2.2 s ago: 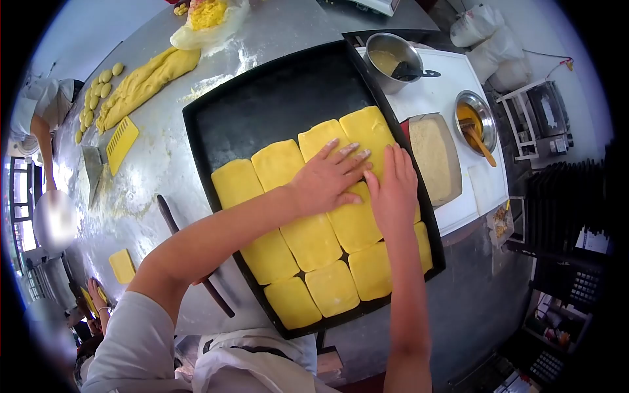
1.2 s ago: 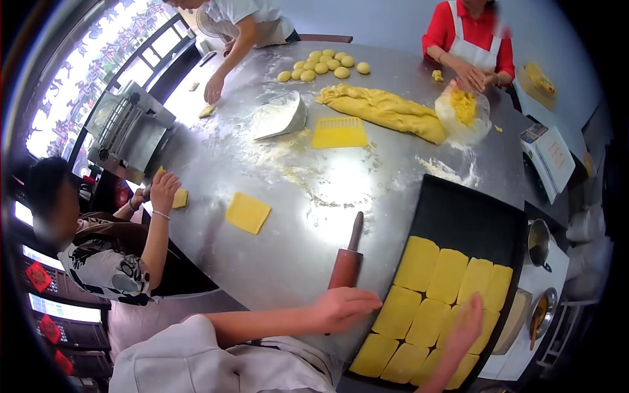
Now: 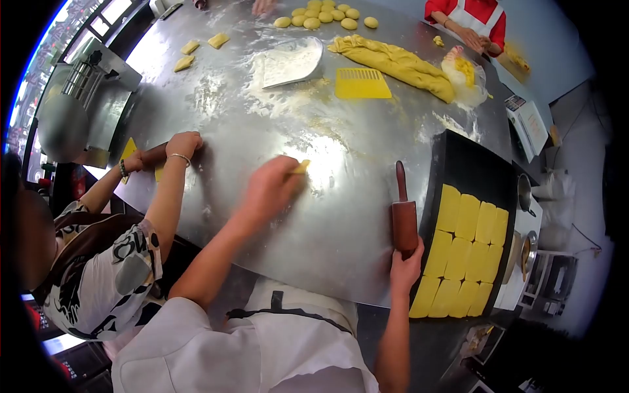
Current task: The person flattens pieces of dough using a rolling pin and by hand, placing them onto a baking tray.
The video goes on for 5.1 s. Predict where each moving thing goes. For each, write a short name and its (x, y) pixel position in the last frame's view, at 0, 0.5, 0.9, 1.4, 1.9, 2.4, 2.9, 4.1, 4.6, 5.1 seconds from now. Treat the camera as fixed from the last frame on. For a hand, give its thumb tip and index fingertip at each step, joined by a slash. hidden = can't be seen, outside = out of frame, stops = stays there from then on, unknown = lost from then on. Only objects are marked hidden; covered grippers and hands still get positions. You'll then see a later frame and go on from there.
wooden rolling pin: (404, 227) (396, 234) (380, 240) (406, 225) (397, 215) (349, 230) (408, 202) (410, 211) stops
flat yellow dough square: (298, 171) (350, 225) (351, 224) (350, 228) (353, 228) (349, 223) (350, 226) stops
left hand: (297, 177)/(296, 168) (316, 211)/(309, 184) (340, 224)/(329, 197) (362, 219)/(372, 201) (360, 226)/(355, 192) (314, 207)/(303, 216) (344, 202)/(342, 189) (343, 255)/(353, 243) (365, 226)/(377, 205) (353, 275)/(362, 238)
right hand: (399, 249)/(420, 236) (387, 252)/(402, 242) (371, 259)/(385, 251) (397, 242)/(416, 232) (393, 232)/(413, 214) (355, 241)/(370, 212) (412, 215)/(416, 212) (413, 224)/(416, 221) stops

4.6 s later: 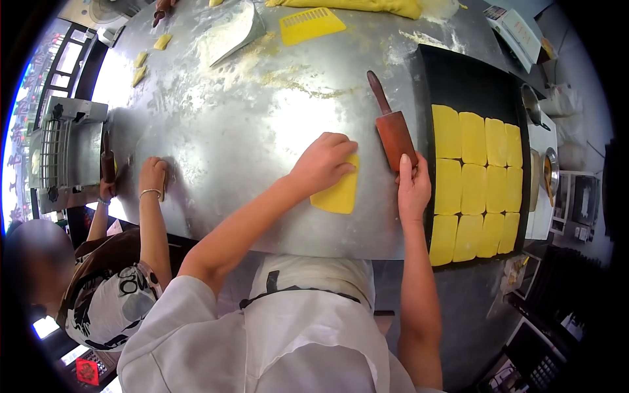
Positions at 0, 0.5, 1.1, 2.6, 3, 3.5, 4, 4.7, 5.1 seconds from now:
wooden rolling pin: (396, 141) (395, 139) (392, 138) (395, 143) (393, 165) (340, 171) (384, 136) stops
flat yellow dough square: (336, 183) (334, 180) (332, 182) (334, 181) (335, 176) (334, 182) (334, 182) (355, 191) (410, 140)
left hand: (349, 172)/(356, 145) (350, 230)/(350, 186) (306, 171)/(300, 147) (315, 173)/(299, 143) (361, 192)/(348, 151) (303, 142)/(291, 158) (316, 134)/(310, 115) (354, 189)/(355, 176) (416, 112)/(408, 105)
right hand: (405, 156)/(409, 153) (405, 152)/(406, 151) (361, 172)/(373, 153) (386, 162)/(413, 149) (385, 184)/(414, 166) (350, 179)/(369, 151) (400, 147)/(403, 148) (353, 204)/(363, 172) (413, 155)/(413, 147)

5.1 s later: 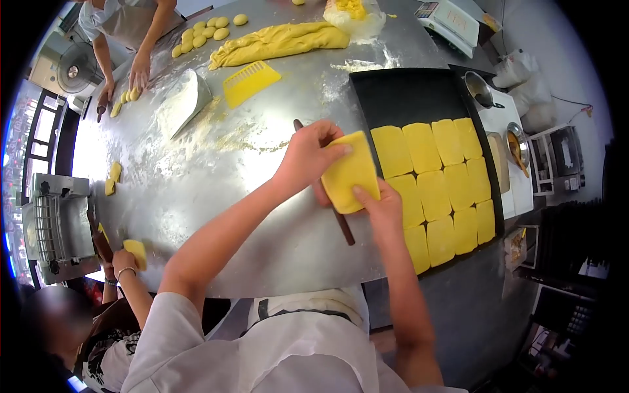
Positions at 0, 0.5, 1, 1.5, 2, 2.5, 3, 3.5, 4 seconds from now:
flat yellow dough square: (350, 173) (383, 105) (374, 108) (375, 107) (373, 104) (375, 104) (372, 107) (376, 104) (376, 104)
left hand: (345, 149)/(337, 144) (386, 85)/(378, 80) (374, 91)/(372, 84) (369, 90)/(369, 85) (351, 93)/(357, 77) (385, 135)/(372, 111) (387, 136)/(370, 117) (390, 113)/(375, 85) (387, 135)/(381, 102)
right hand: (355, 187)/(355, 179) (390, 113)/(390, 119) (383, 112)/(387, 122) (399, 118)/(406, 126) (374, 121)/(379, 115) (365, 88)/(362, 79) (358, 84)/(358, 83) (399, 90)/(396, 85) (434, 155)/(429, 150)

